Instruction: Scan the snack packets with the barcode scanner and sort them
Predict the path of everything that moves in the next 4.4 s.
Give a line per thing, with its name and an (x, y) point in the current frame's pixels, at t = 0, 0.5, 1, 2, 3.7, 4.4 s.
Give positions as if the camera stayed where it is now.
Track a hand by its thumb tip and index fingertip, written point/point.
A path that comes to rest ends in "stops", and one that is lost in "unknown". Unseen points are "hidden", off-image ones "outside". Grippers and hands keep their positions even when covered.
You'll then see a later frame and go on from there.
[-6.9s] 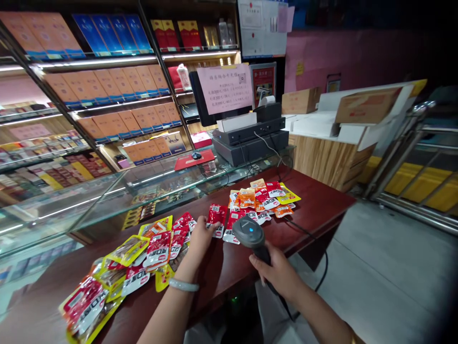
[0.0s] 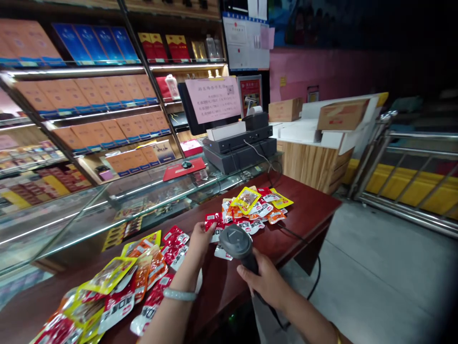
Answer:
grey barcode scanner: (237, 245) (253, 239) (237, 260) (225, 259) hidden (230, 269)
red and white snack packet: (213, 225) (247, 194) stops
red and white snack packet: (154, 304) (154, 304) (154, 304) (185, 256) (265, 198) (265, 198)
orange snack packet: hidden hidden hidden (190, 295) (190, 295) (195, 274)
left hand: (219, 220)/(213, 224) (240, 203)/(231, 194) (168, 324)/(164, 298) (181, 268)/(169, 263) (194, 266)/(189, 250) (191, 287)/(182, 281)
right hand: (236, 266)/(238, 262) (249, 260)/(248, 251) (237, 282)/(239, 275) (225, 287)/(227, 278) unknown

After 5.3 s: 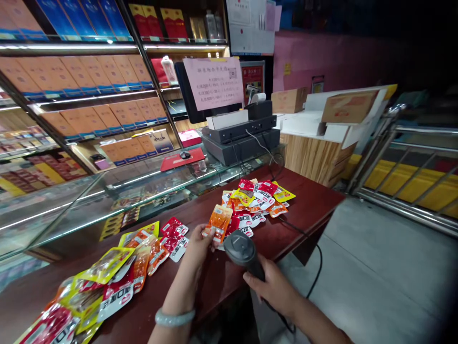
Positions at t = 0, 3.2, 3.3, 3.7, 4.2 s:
grey barcode scanner: (241, 250) (246, 242) (248, 241) (262, 232) (241, 241)
orange snack packet: (219, 223) (256, 187) stops
red and white snack packet: (177, 246) (221, 216) (224, 213) (249, 184) (246, 189)
left hand: (219, 229)/(212, 228) (221, 219)/(213, 221) (225, 216)/(216, 217) (248, 190)/(241, 186) (204, 238)/(188, 225)
right hand: (239, 274)/(238, 264) (246, 263)/(243, 254) (247, 262)/(245, 253) (258, 250)/(258, 245) (242, 264)/(245, 263)

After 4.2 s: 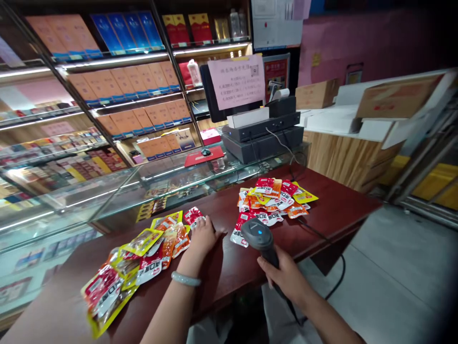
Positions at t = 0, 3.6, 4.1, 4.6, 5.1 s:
grey barcode scanner: (258, 236) (243, 250) (230, 242) (233, 235) (249, 230)
red and white snack packet: (194, 218) (242, 186) stops
orange snack packet: hidden (197, 245) (202, 232) (213, 220) (228, 195)
left hand: (222, 229)/(208, 216) (201, 261)/(186, 250) (204, 242)/(200, 239) (214, 231)/(210, 230) (225, 218)/(219, 209)
right hand: (257, 257)/(260, 258) (242, 273)/(243, 262) (230, 267)/(230, 259) (231, 257)/(232, 249) (245, 251)/(249, 247)

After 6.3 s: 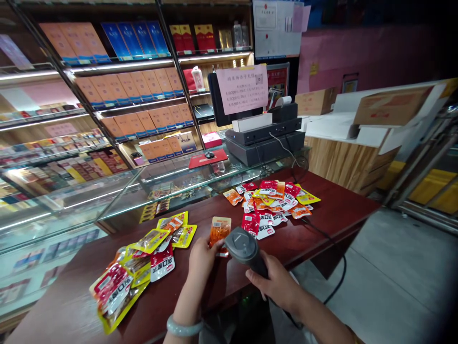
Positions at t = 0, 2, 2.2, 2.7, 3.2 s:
grey barcode scanner: (243, 247) (249, 245) (246, 242) (247, 231) (250, 230)
orange snack packet: (220, 232) (239, 193) (239, 193) (239, 193) hidden
orange snack packet: (172, 224) (210, 222) (219, 220) (226, 218) (242, 199)
left hand: (220, 240)/(218, 244) (214, 235)/(202, 224) (214, 233)/(211, 223) (221, 228)/(218, 230) (230, 216)/(225, 205)
right hand: (244, 272)/(240, 258) (248, 267)/(249, 261) (246, 266)/(247, 259) (245, 249)/(247, 249) (246, 250)/(250, 249)

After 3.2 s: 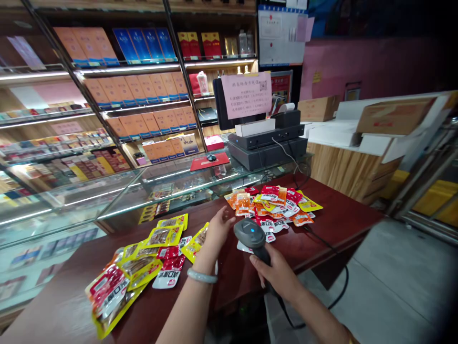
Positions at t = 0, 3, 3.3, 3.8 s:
grey barcode scanner: (250, 236) (187, 278) (193, 271) (213, 267)
red and white snack packet: hidden (165, 269) (165, 269) (186, 258)
right hand: (246, 256)/(250, 256) (180, 307)/(190, 304) (185, 298)/(197, 294) (209, 295)/(215, 288)

